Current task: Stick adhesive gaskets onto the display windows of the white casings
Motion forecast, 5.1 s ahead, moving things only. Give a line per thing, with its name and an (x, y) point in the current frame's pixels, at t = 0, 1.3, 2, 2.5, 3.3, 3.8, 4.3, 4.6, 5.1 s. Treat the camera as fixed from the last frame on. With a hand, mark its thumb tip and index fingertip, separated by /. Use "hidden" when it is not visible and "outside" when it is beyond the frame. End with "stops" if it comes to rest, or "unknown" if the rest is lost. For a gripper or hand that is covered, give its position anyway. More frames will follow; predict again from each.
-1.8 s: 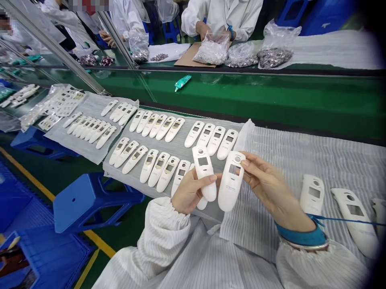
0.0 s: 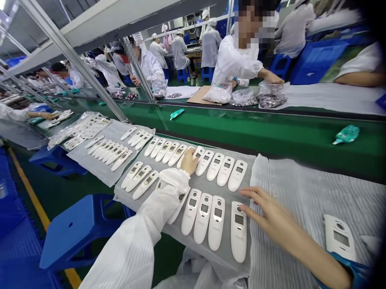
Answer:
white casing: (340, 241) (309, 224) (294, 211) (285, 212) (264, 176) stops
white casing: (375, 249) hidden outside (368, 247) (297, 187) (296, 182) stops
white casing: outside outside outside outside outside outside outside (371, 217) (316, 213)
white casing: outside outside outside outside outside outside outside outside (378, 221)
left hand: (200, 153)/(197, 150) (344, 273)/(324, 230) (327, 242)/(308, 220) (336, 253)/(301, 220) (271, 188)/(267, 175) (282, 202)/(288, 188) (373, 256)/(350, 230) (366, 235)/(334, 216) (316, 241)/(303, 218)
right hand: (242, 203)/(239, 195) (372, 236)/(344, 224) outside/(371, 246) (335, 216)/(315, 213) (300, 179)/(301, 176) outside outside outside/(357, 197) (334, 199)/(325, 194)

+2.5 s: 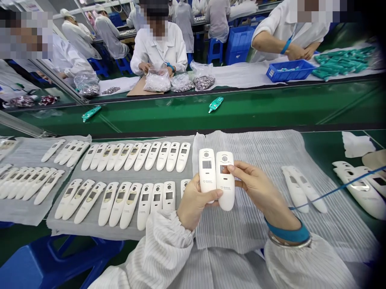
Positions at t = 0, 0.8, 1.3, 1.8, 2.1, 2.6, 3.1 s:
white casing: (207, 175) (203, 151) stops
white casing: (226, 181) (217, 152) (215, 149) stops
white casing: (296, 189) (296, 189) (295, 188) (274, 176) (227, 159) (217, 168) (216, 178)
white casing: (309, 189) (309, 189) (307, 187) (295, 172) (247, 159) (240, 159) (225, 169)
left hand: (226, 191)/(215, 177) (204, 159)/(202, 150) (211, 168)/(214, 155) (245, 183)/(241, 171) (231, 172)/(226, 166) (222, 188)/(219, 175) (215, 186)/(211, 174)
right hand: (227, 166)/(222, 168) (224, 145)/(226, 143) (284, 178)/(298, 178) (269, 166)/(270, 165) (246, 149)/(236, 147) (233, 153)/(231, 151) (219, 173)/(224, 169)

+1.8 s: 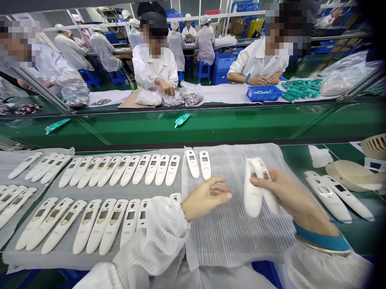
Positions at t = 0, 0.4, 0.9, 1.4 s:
white casing: (252, 188) (206, 175) (198, 182) (197, 193)
white casing: (267, 185) (224, 175) (223, 174) (212, 181)
left hand: (229, 195)/(227, 183) (215, 186)/(212, 180) (209, 201)/(206, 188) (203, 199)/(200, 187)
right hand: (250, 178)/(251, 177) (229, 163)/(220, 161) (219, 166)/(217, 164) (208, 186)/(213, 181)

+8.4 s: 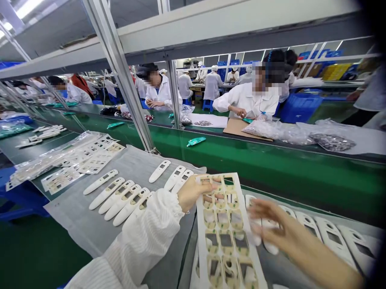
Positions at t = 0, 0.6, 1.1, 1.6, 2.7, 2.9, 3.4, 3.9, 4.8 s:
sheet of adhesive gaskets: (226, 237) outside (213, 230) (213, 217) (206, 227) (222, 234) stops
beige adhesive gasket: hidden (239, 237) (224, 199) (223, 195) (224, 189) (224, 188) (225, 192) stops
left hand: (223, 187)/(221, 182) (227, 229)/(235, 214) (226, 189)/(225, 194) (226, 186)/(225, 193) (214, 201)/(212, 207) (222, 216)/(221, 222) (222, 213)/(222, 222) (222, 213)/(222, 222) (219, 212)/(220, 221)
right hand: (247, 211)/(246, 193) (230, 288)/outside (231, 193)/(228, 191) (230, 189)/(228, 188) (226, 205)/(227, 214) (228, 181)/(233, 191) (229, 188)/(231, 193) stops

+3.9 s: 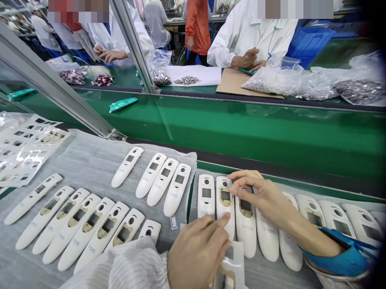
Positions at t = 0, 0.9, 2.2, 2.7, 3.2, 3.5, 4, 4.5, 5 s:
sheet of adhesive gaskets: (229, 269) (226, 264) (204, 276) (201, 273) (196, 268) (195, 266) (194, 268) (191, 266) (218, 264)
beige adhesive gasket: hidden hidden (198, 223) (200, 215) (198, 217) (198, 215) (196, 216) (201, 204) (205, 193)
left hand: (224, 236)/(225, 246) (219, 229)/(220, 240) (204, 223)/(205, 204) (203, 216)/(206, 221) (201, 210)/(207, 224) (201, 207)/(205, 222) (198, 207)/(200, 225) (199, 218)/(201, 232) (204, 232)/(206, 241)
right hand: (231, 188)/(232, 195) (230, 187)/(231, 194) (211, 225)/(207, 226) (211, 221)/(209, 210) (210, 213)/(208, 218) (208, 213)/(201, 214) (208, 214)/(199, 213) (219, 258)/(215, 265) (207, 182)/(213, 191)

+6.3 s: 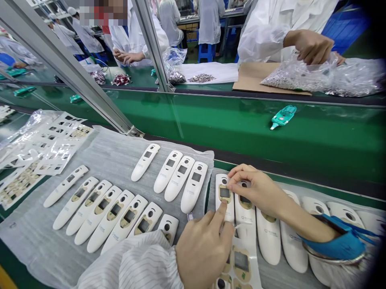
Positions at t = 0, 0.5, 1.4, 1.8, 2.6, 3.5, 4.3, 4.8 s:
sheet of adhesive gaskets: (242, 262) (242, 262) (242, 262) (242, 262) (208, 264) (207, 269) (205, 266) (203, 245)
beige adhesive gasket: hidden hidden hidden hidden (199, 208) (198, 212) (195, 218) (194, 177)
left hand: (220, 226)/(224, 235) (216, 226)/(221, 235) (217, 216)/(221, 217) (219, 212)/(221, 214) (211, 217)/(213, 190) (208, 201)/(207, 208) (205, 208)/(202, 213) (187, 210)/(192, 216)
right hand: (230, 183)/(231, 192) (233, 186)/(233, 191) (238, 185)/(235, 183) (239, 192)/(228, 189) (214, 215)/(216, 208) (213, 202)/(210, 205) (207, 232)/(199, 233) (202, 163)/(207, 172)

